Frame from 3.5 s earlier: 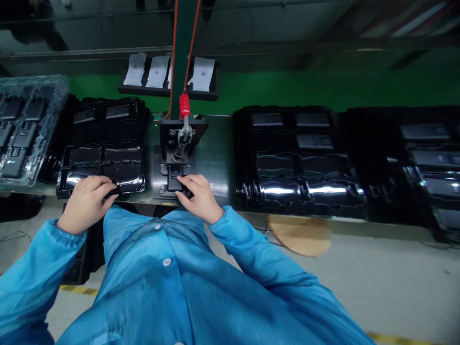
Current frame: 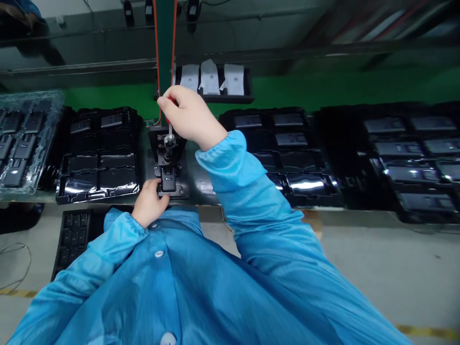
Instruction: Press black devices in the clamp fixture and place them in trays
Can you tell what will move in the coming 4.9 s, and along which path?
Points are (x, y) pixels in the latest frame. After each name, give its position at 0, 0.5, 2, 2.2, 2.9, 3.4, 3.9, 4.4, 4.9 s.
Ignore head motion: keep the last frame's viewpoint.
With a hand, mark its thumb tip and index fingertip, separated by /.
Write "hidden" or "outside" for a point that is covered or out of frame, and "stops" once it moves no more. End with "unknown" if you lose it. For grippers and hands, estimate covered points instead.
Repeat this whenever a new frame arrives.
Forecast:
black device: (168, 178) (170, 178) (197, 214) (210, 213) (261, 135) (259, 134) (259, 134) (259, 134) (250, 139)
red-handled clamp lever: (171, 103) (167, 115) stops
left hand: (166, 193)/(163, 181) (169, 181)/(165, 174) (189, 209)/(182, 197) (199, 209)/(192, 195) (162, 218)/(158, 212) (139, 214)/(135, 213) (137, 210)/(133, 209) (118, 208)/(116, 205) (105, 201)/(106, 197)
right hand: (153, 94)/(167, 109) (197, 144)/(193, 148) (199, 205)/(201, 201) (214, 204)/(216, 201) (277, 130)/(285, 134) (272, 130)/(280, 136) (274, 131)/(280, 135) (279, 133)/(281, 136) (285, 136)/(281, 136)

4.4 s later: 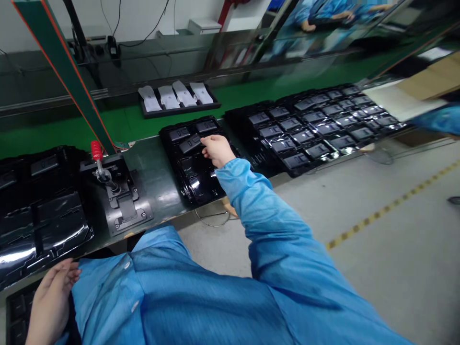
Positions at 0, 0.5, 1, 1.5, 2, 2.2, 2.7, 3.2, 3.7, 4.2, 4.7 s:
black plastic tray: (40, 213) (40, 213) (34, 217) (41, 228) (60, 242) (66, 247) (98, 256) (109, 255) (106, 251) (109, 254) (113, 250)
black device: (6, 179) (6, 179) (6, 179) (6, 179) (7, 215) (13, 223) (36, 246) (44, 266) (57, 275) (67, 275) (66, 273)
black device: (44, 165) (44, 165) (44, 165) (44, 165) (53, 187) (57, 190) (67, 204) (64, 214) (65, 220) stops
left hand: (73, 265)/(71, 261) (51, 264)/(52, 258) (36, 266)/(37, 266) (44, 276)/(47, 280) (62, 305)/(76, 297) outside/(49, 314) (4, 297)/(28, 273) (30, 308)/(32, 288) (50, 312)/(53, 294) (28, 313)/(13, 316) (46, 292)/(29, 284)
right hand: (201, 140)/(202, 143) (205, 142)/(202, 143) (200, 146)/(199, 148) (117, 234)/(122, 226) (97, 240)/(98, 229) (108, 237)/(109, 228) (124, 234)/(122, 223) (124, 218)/(127, 207) (135, 237)/(138, 231) (137, 235)/(142, 226) (136, 235)/(142, 225)

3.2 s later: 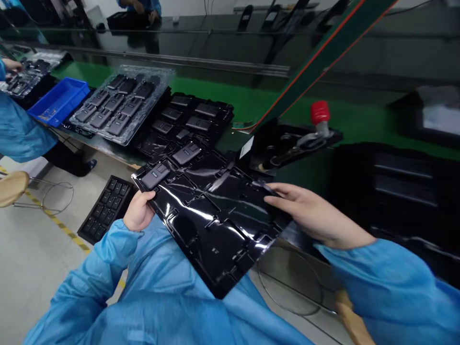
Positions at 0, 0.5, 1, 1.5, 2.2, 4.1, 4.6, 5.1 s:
black plastic tray: (210, 211) (210, 206) (216, 211) (219, 211) (218, 209) hidden (219, 206) (218, 207)
black device: (155, 175) (160, 188) (163, 194) (162, 192) (155, 195) (118, 225) (112, 211) (128, 199)
black device: (186, 153) (186, 158) (186, 160) (185, 161) (186, 160) hidden (181, 163) (178, 165)
left hand: (156, 192)/(156, 182) (163, 206)/(165, 197) (155, 194)/(148, 188) (166, 192)/(159, 178) (159, 174)/(159, 180) (126, 202)/(132, 206) (129, 190)/(132, 193) (146, 179)/(145, 183)
right hand: (262, 197)/(261, 190) (249, 222)/(248, 218) (256, 222)/(255, 219) (256, 222)/(255, 218) (257, 223)/(256, 221) unknown

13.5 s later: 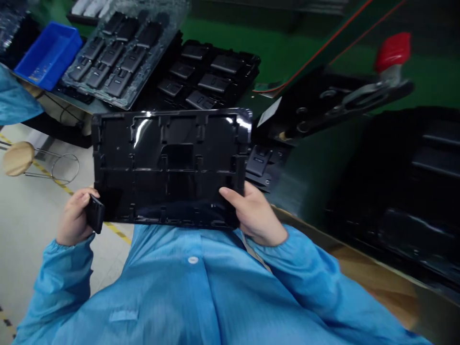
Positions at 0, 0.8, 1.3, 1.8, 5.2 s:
black plastic tray: (170, 169) (226, 125) (288, 74) (262, 115) hidden
black device: (95, 214) (106, 205) (115, 201) (118, 200) hidden
left hand: (90, 194)/(94, 195) (96, 190)/(102, 189) (108, 187)/(113, 187) (112, 186)/(117, 185) unknown

